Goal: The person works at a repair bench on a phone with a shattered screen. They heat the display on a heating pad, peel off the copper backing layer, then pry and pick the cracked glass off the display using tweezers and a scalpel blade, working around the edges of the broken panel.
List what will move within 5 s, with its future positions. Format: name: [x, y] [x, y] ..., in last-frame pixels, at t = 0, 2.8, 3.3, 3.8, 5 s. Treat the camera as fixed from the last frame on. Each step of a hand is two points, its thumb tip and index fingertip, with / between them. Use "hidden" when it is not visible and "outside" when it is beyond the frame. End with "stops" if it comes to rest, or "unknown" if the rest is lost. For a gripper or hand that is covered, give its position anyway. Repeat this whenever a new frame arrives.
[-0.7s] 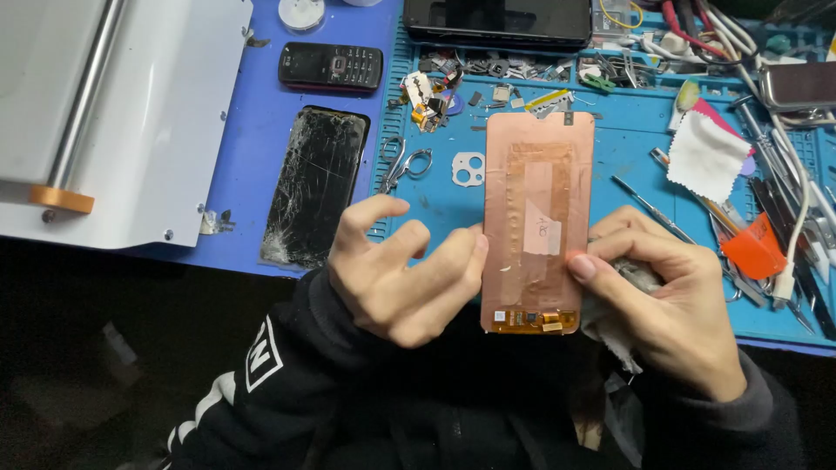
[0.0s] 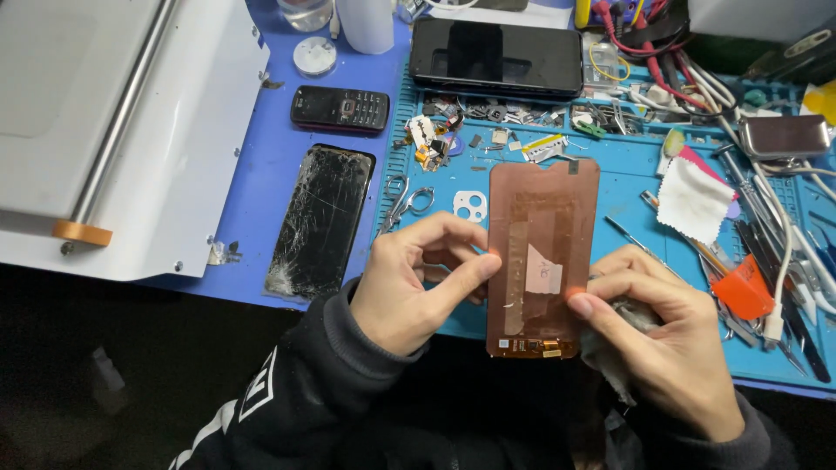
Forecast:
dirty grey rag: [617, 337] [572, 308] [609, 319] [432, 261] [513, 302]
left hand: [491, 265]/[488, 252] outside [424, 400]/[448, 384] [437, 378]/[460, 361] [423, 369]/[443, 358]
right hand: [578, 303]/[584, 303] [558, 277]/[556, 274] [604, 335]/[617, 282] [486, 292]/[434, 260] [575, 323]/[514, 292]

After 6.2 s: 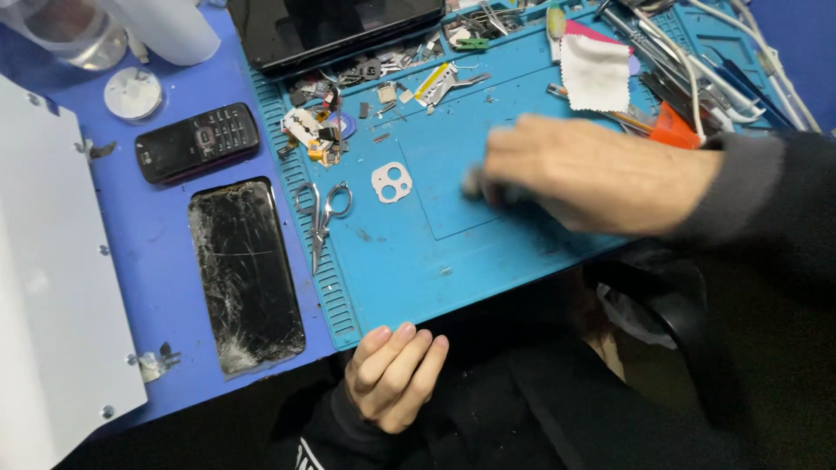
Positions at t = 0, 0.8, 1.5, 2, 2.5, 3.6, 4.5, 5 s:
dirty grey rag: [494, 185] [784, 218] outside [674, 192] [550, 194] [551, 188] stops
shattered phone screen with copper backing: [246, 277] [246, 277] [246, 277] [246, 277] [246, 277] [208, 269] [141, 366] [141, 366]
left hand: [427, 358]/[444, 339] [435, 354]/[452, 341] [436, 350]/[450, 344] [423, 350]/[437, 340] [308, 354]/[281, 340] [258, 302]/[94, 275] outside outside
right hand: [548, 216]/[491, 211] [723, 223]/[705, 208] [719, 49]/[735, 41] [631, 148]/[619, 123] [548, 171]/[541, 152] [552, 175]/[552, 153] stops

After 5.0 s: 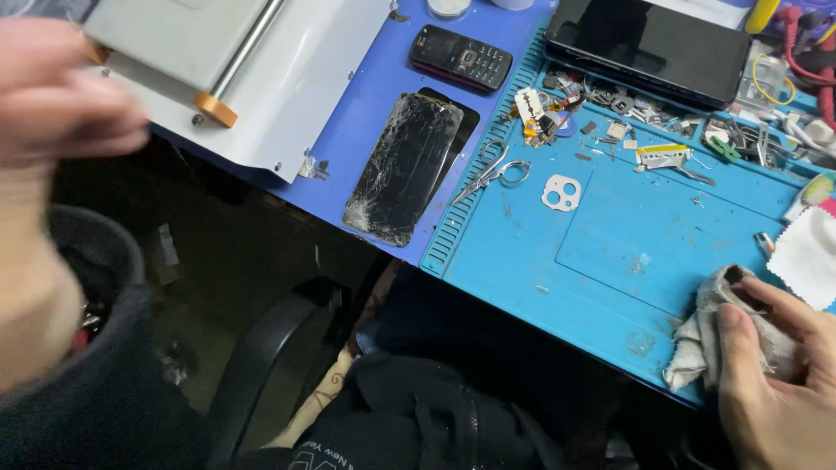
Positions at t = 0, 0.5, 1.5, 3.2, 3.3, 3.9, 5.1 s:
dirty grey rag: [716, 329] [720, 342] [696, 332] hidden hidden outside outside
shattered phone screen with copper backing: [402, 170] [402, 170] [394, 161] [433, 158] [483, 186] [702, 228] [647, 280]
left hand: [80, 113]/[142, 83] [201, 304]/[204, 301] [412, 203]/[365, 135] [428, 169]/[426, 112] [472, 202]/[468, 153] [567, 266]/[586, 210] [555, 285]/[590, 276]
right hand: [731, 321]/[749, 304] [723, 316]/[750, 299] [713, 324]/[730, 309] [703, 298]/[735, 255] [630, 281]/[666, 222] [721, 286]/[747, 253] [700, 318]/[701, 285]

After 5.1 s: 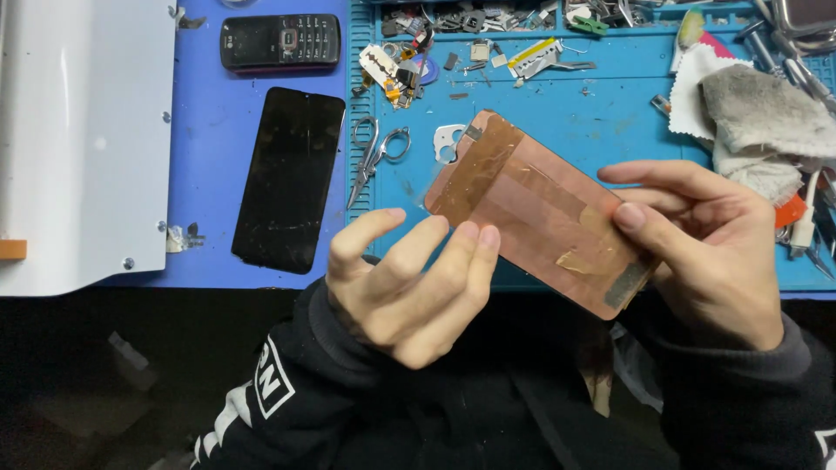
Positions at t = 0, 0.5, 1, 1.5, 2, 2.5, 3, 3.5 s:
shattered phone screen with copper backing: [543, 214] [560, 209] [517, 189] [522, 194] [519, 240] [519, 247] [521, 247] [522, 239]
left hand: [457, 257]/[487, 233] [494, 215]/[524, 195] [474, 221]/[503, 196] [512, 228]/[555, 191] [521, 223]/[556, 185] [528, 222]/[540, 199] [521, 221]/[544, 198] [524, 216]/[543, 183]
right hand: [623, 209]/[615, 171] [632, 202]/[620, 176] [634, 224]/[622, 185] [629, 224]/[649, 189] [605, 240]/[606, 204] [583, 223]/[587, 211] [602, 198]/[605, 199] [590, 215]/[597, 198]

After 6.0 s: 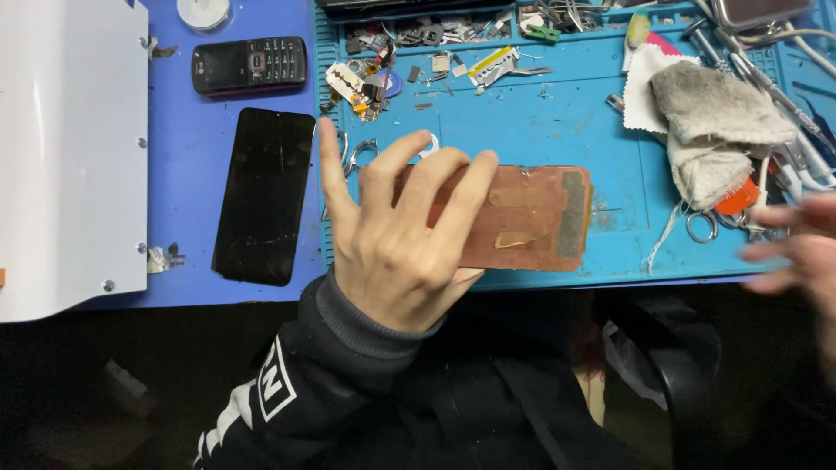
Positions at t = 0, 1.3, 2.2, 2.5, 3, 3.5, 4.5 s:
shattered phone screen with copper backing: [490, 218] [498, 223] [501, 217] [515, 230] [519, 236] [541, 201] [561, 192]
left hand: [500, 261]/[484, 157] [377, 153]/[424, 157] [394, 166]/[416, 147] [399, 170]/[405, 138] [400, 173]/[420, 170] [430, 180]/[418, 123] [484, 296]/[520, 292]
right hand: [780, 265]/[783, 212] [548, 226]/[540, 182] [548, 247]/[471, 222] [604, 201]/[488, 212] [608, 213]/[497, 225] [643, 165]/[499, 171] [658, 163]/[530, 158]

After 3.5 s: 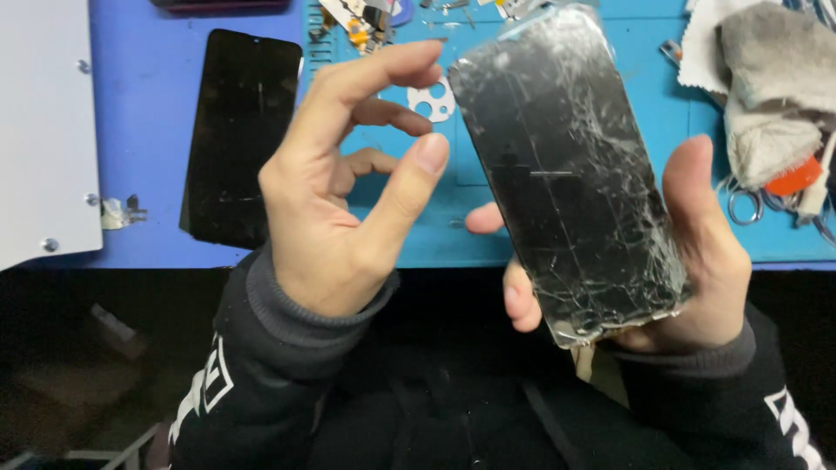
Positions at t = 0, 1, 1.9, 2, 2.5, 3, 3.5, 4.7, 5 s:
shattered phone screen with copper backing: [571, 176] [598, 166] [571, 168] [568, 165] [565, 166] [568, 169] [564, 167] [581, 174] [571, 176]
left hand: [438, 147]/[424, 69] [499, 293]/[544, 292] [481, 278]/[518, 265] [485, 274]/[518, 258] [489, 263]/[506, 247] [494, 290]/[532, 282] [503, 297]/[527, 285] [469, 322]/[504, 334] [455, 315]/[498, 336]
right hand: [712, 135]/[520, 136] [718, 132]/[557, 120] [680, 135]/[537, 128] [681, 136]/[534, 130] [669, 139]/[530, 136] [671, 137]/[539, 125] [672, 125]/[527, 127] [710, 153]/[504, 198] [693, 157]/[513, 176]

